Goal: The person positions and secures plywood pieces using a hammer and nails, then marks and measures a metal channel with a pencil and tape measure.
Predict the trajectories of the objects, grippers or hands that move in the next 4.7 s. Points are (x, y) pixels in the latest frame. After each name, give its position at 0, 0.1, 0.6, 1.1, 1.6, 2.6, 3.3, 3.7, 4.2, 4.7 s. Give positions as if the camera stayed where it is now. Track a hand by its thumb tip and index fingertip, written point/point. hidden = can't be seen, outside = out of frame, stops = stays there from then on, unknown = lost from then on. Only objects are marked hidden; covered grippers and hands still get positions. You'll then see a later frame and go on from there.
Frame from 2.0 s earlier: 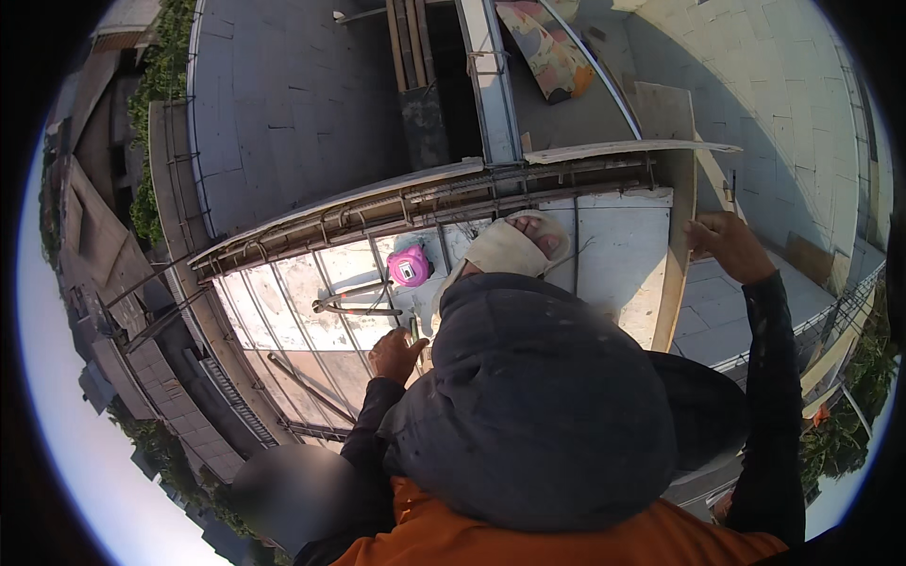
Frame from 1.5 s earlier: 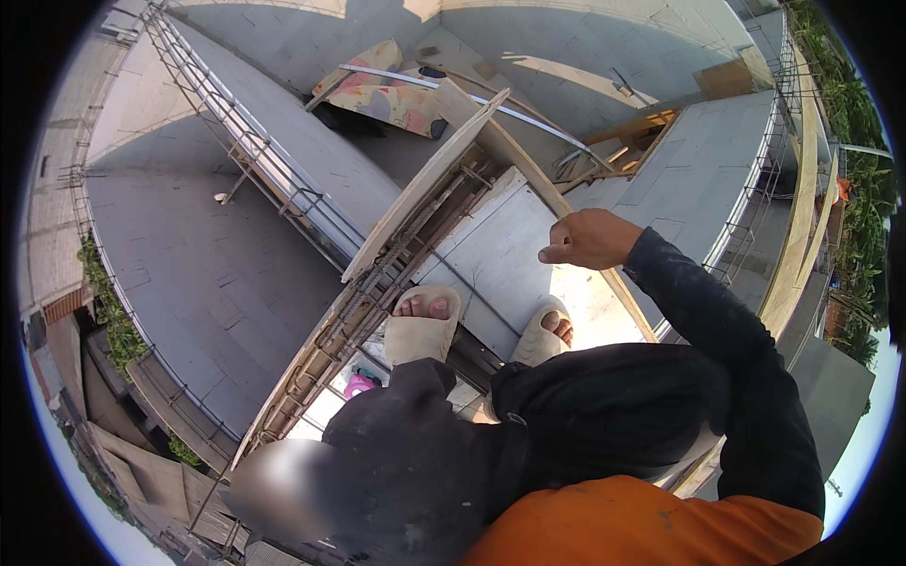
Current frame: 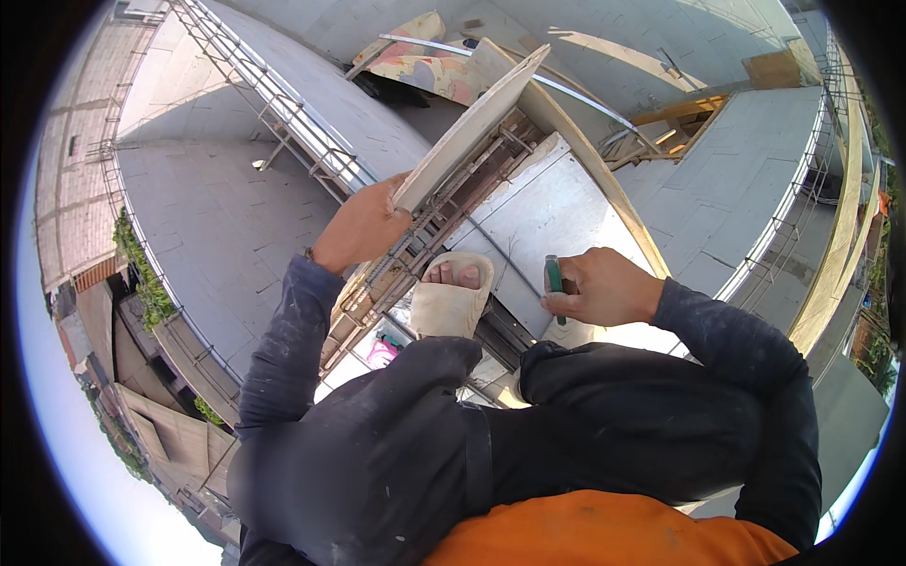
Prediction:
light brown plywood piece: (474, 125) (470, 131) (443, 181) stops
green carpenter pencil: (555, 286) (547, 281) (534, 213) (390, 119) (369, 130) (408, 175) (407, 177) (403, 170) (431, 171) (355, 81)
left hand: (406, 214)/(416, 180) (404, 215)/(418, 178) (357, 188)/(371, 164) (376, 261)/(365, 239) (408, 252)/(400, 217) (410, 244)/(409, 218) (411, 244)/(411, 218) (412, 242)/(410, 217) (418, 234)/(418, 209) (407, 240)/(407, 220)
right hand: (549, 302)/(570, 293) (539, 299)/(559, 291) (514, 207)/(528, 220) (371, 125)/(388, 122) (358, 144)/(378, 136) (399, 178)/(420, 183) (398, 178)/(414, 184) (395, 176)/(413, 179) (427, 173)/(437, 178) (350, 117)/(374, 100)

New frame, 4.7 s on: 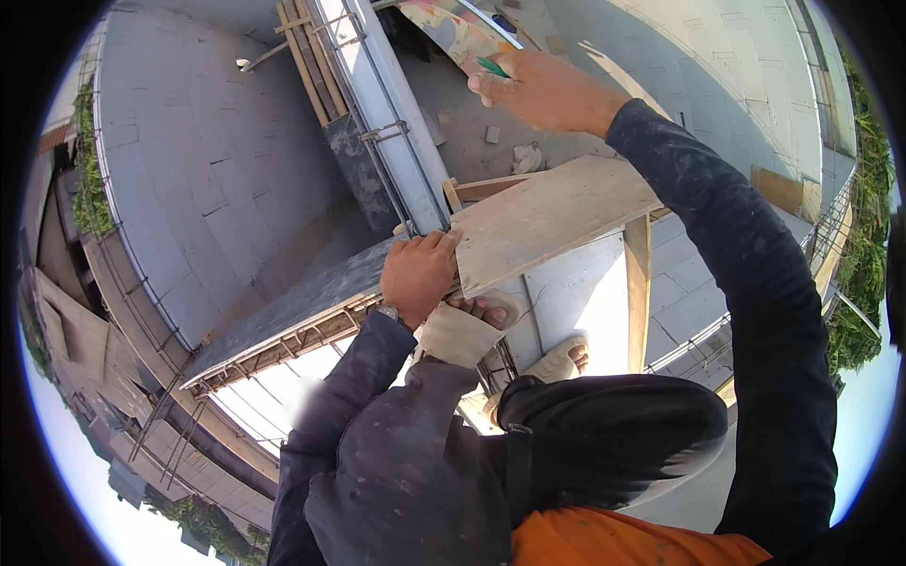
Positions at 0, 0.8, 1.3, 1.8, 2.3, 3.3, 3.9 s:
light brown plywood piece: (552, 218) (534, 211) (760, 247) (636, 403) (608, 392) (572, 405) (570, 405)
green carpenter pencil: (494, 68) (581, 204) (828, 374) hidden hidden (529, 443) (536, 459)
left hand: (451, 256)/(456, 233) (440, 229)/(427, 211) (438, 178)/(431, 142) (496, 165)/(498, 154) (444, 192)/(440, 191) (562, 150)/(551, 137) (530, 198)/(508, 187)
right hand: (474, 111)/(497, 99) (599, 223)/(603, 195) (814, 360)/(818, 334) (641, 454)/(637, 458) (595, 451)/(590, 455) (539, 435)/(521, 431) (548, 453)/(531, 445)

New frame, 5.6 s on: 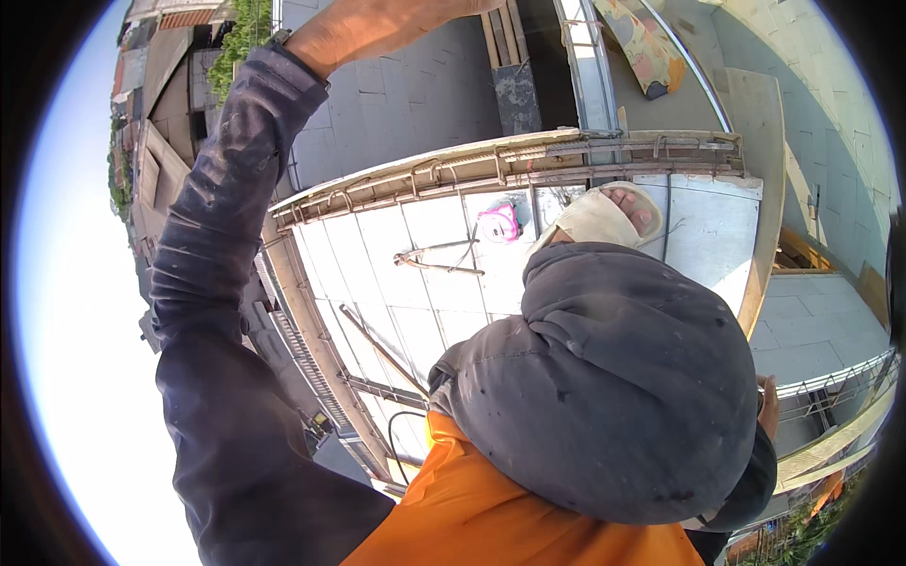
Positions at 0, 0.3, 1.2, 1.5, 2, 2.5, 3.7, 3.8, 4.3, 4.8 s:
pink and teal tape measure: (497, 224) (497, 224) (496, 213) (511, 183) (564, 164) (588, 163) (366, 33) (445, 52) (537, 129) (531, 96)
left hand: outside (408, 233)/(403, 214) (491, 224)/(479, 191) (510, 210)/(511, 167) (554, 140)/(570, 165) (601, 145)/(582, 175) outside (511, 0)/outside (592, 84)/(556, 63) (586, 81)/(564, 63)
right hand: (777, 370)/(759, 373) (853, 226)/(849, 238) (693, 351)/(697, 353) (693, 353)/(700, 353) (692, 356)/(703, 355) (654, 183)/(638, 177) (559, 117)/(518, 134) (558, 136)/(521, 152) (556, 162)/(530, 176) (597, 167)/(572, 188)

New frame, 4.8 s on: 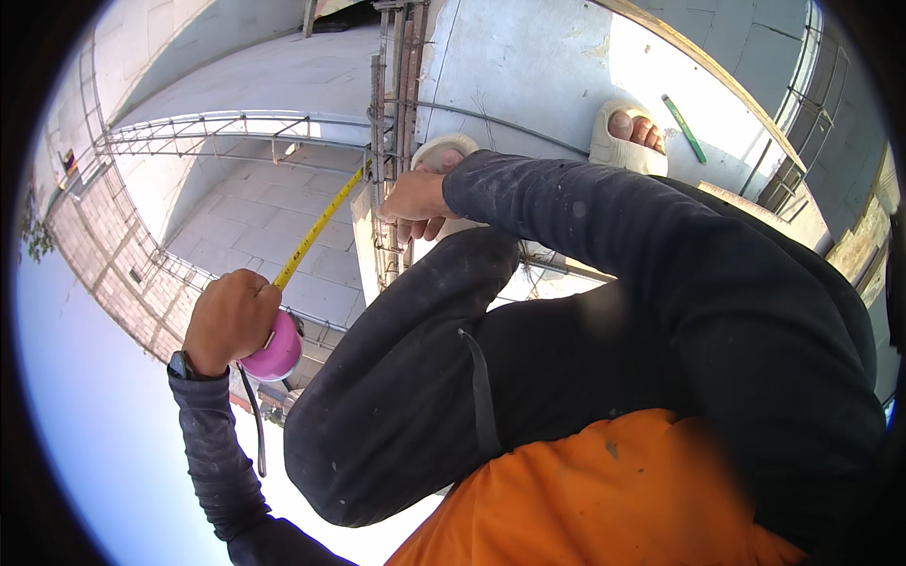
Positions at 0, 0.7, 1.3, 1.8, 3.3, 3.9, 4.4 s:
pink and teal tape measure: (272, 347) (254, 327) (264, 325) (266, 330) (219, 330) (203, 41) outside
left hand: (266, 298)/(257, 312) (258, 294)/(260, 288) (264, 293)/(268, 285) (267, 301)/(270, 292) (198, 293)/(195, 303) outside outside
right hand: (376, 216)/(397, 238) (393, 197)/(406, 214) (414, 172)/(413, 169) (424, 173)/(412, 169) (418, 136)/(427, 117) outside outside

